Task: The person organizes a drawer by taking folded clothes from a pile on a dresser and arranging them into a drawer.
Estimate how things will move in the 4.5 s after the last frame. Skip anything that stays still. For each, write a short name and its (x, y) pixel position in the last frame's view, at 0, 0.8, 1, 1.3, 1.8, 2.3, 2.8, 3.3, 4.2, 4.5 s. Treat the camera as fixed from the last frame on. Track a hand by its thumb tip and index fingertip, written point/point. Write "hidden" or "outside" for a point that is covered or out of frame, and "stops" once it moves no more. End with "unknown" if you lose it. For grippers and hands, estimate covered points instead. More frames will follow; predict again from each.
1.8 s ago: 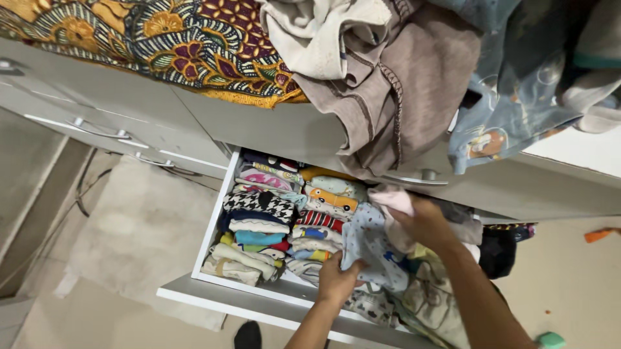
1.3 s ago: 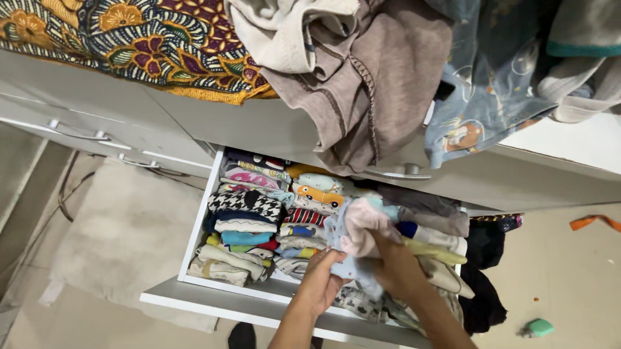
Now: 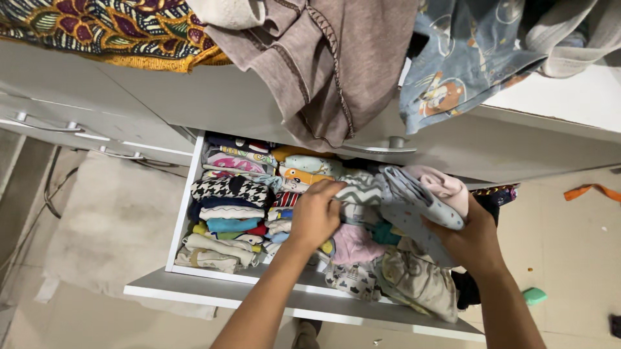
pink and light blue baby clothes bundle: (425, 206) (428, 208) (429, 214) (440, 221) (446, 222) (448, 223) (447, 222) (417, 213) (379, 203) (402, 194)
white printed folded garment: hidden hidden hidden (369, 205) (372, 197) (304, 250) (287, 260) (283, 259) (282, 263) (293, 268)
grey and white chevron garment: (359, 192) (360, 247) (360, 247) (360, 247) (360, 247) (360, 247) (360, 247) (360, 247) (362, 215) (382, 203)
mauve pink small garment: (355, 244) hidden hidden hidden hidden hidden hidden hidden (355, 230) (368, 221)
off-white garment with grey print: (351, 280) (351, 280) (351, 280) (351, 280) (351, 280) (351, 280) (351, 280) (351, 280) (351, 280) (360, 271)
left hand: (335, 202)/(344, 187) (354, 230)/(363, 215) (354, 211)/(358, 202) (348, 211)/(354, 196) (347, 203)/(351, 187) (287, 243)/(297, 229) (279, 260)/(289, 234) (304, 292)/(291, 282) (342, 284)/(333, 263) (345, 292)/(346, 274)
right hand: (424, 219)/(438, 188) (439, 219)/(455, 193) (439, 228)/(456, 204) (443, 235)/(464, 217) (447, 237)/(471, 221) (448, 235)/(472, 217) (446, 232)/(468, 217) (427, 232)/(438, 206) (379, 228)/(393, 198) (395, 221)/(407, 198)

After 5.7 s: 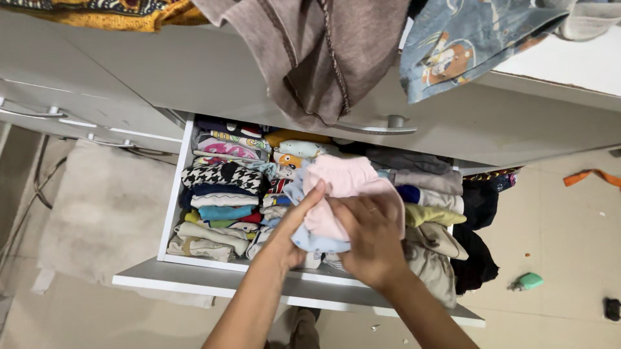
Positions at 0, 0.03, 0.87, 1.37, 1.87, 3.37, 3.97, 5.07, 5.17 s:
pink and light blue baby clothes bundle: (340, 199) (340, 199) (281, 189) (284, 187) (212, 207) (216, 217) hidden (162, 220) (161, 219)
off-white garment with grey print: hidden hidden (343, 240) (363, 217) (268, 184) (272, 186) (272, 186) hidden hidden
black small garment: hidden hidden hidden hidden (356, 223) (359, 221) (256, 173) (211, 151) (211, 151)
light blue garment with dark blue trim: (352, 188) (352, 188) (352, 188) (352, 188) (352, 188) (352, 188) (352, 188) (245, 159) (253, 160)
left hand: (320, 190)/(334, 195) (323, 192)/(335, 195) (255, 195)/(268, 191) (252, 195)/(268, 193) (178, 226)/(190, 216) (182, 231)/(195, 220) unknown
right hand: (341, 243)/(334, 203) (337, 247)/(328, 206) (346, 248)/(347, 230) (383, 212)/(382, 205) (303, 225)/(292, 194) (367, 241)/(370, 217) (279, 206)/(286, 179) (260, 205)/(266, 159) (251, 212)/(250, 154)

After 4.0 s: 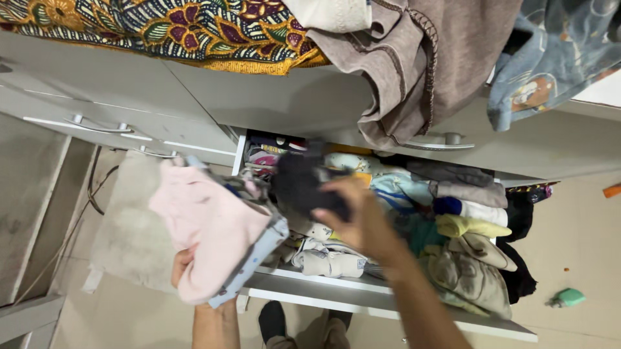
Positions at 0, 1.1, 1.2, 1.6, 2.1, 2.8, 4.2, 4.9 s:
pink and light blue baby clothes bundle: hidden (216, 230) (215, 230) (181, 230) outside outside stops
off-white garment with grey print: (254, 190) hidden hidden (296, 248) hidden hidden hidden hidden
black small garment: (306, 186) (262, 167) (262, 167) (279, 191) hidden hidden hidden hidden
light blue garment with dark blue trim: (398, 194) (297, 174) (301, 174) (318, 167) hidden hidden hidden hidden
beige crumpled garment: (469, 281) (469, 281) (469, 281) (469, 281) (469, 281) (469, 281) (456, 243) (441, 245)
right hand: (328, 216)/(335, 192) (309, 216)/(316, 173) (299, 222)/(298, 168) (323, 226)/(337, 173) unknown

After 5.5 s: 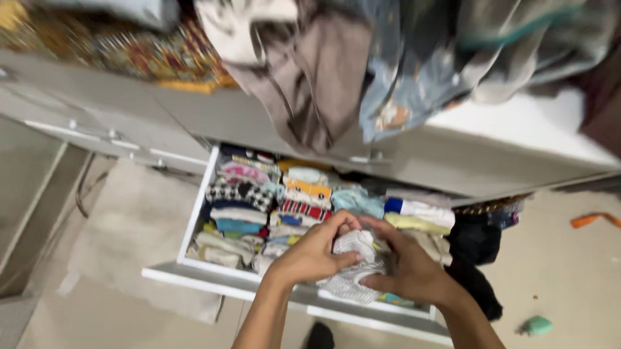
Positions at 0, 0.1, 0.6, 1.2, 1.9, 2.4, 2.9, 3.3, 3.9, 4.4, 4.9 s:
beige crumpled garment: (427, 250) (427, 250) (427, 250) (417, 253) (406, 257) (407, 235) (412, 241) (403, 255) (383, 263) stops
teal and yellow garment: (393, 297) (393, 297) (393, 297) (393, 297) (393, 297) (393, 268) (381, 251) (345, 258) (358, 271) (351, 260) (347, 229)
left hand: (360, 259)/(358, 232) (365, 258)/(354, 224) (286, 102)/outside (229, 117)/(230, 33) (342, 273)/(343, 266) (386, 273)/(363, 254) (365, 233)/(361, 230) (319, 246)/(316, 231) (327, 251)/(328, 248) (322, 259)/(321, 253) (322, 269)/(326, 256)

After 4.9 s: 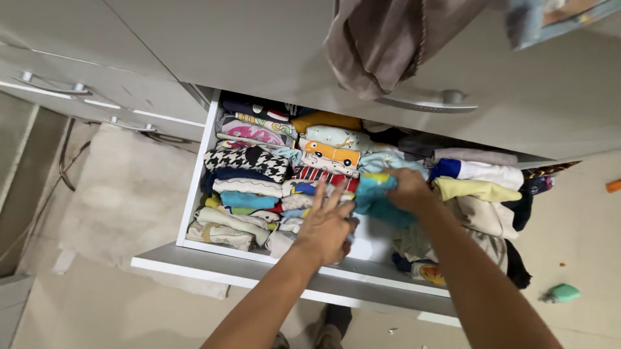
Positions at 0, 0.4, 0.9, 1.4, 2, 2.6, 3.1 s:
teal and yellow garment: (381, 197) (373, 189) (385, 184) (377, 183) (383, 194) (383, 194) hidden
left hand: (348, 246)/(352, 230) (390, 237)/(387, 220) (378, 230)/(386, 203) (383, 236)/(382, 208) (380, 241)/(378, 233) (289, 250)/(293, 221) (190, 199)/(167, 137)
right hand: (383, 194)/(378, 180) (383, 192)/(381, 172) (423, 167)/(425, 150) (401, 167)/(405, 147) (387, 166)/(381, 143) (345, 224)/(341, 203) (343, 178)/(323, 118)

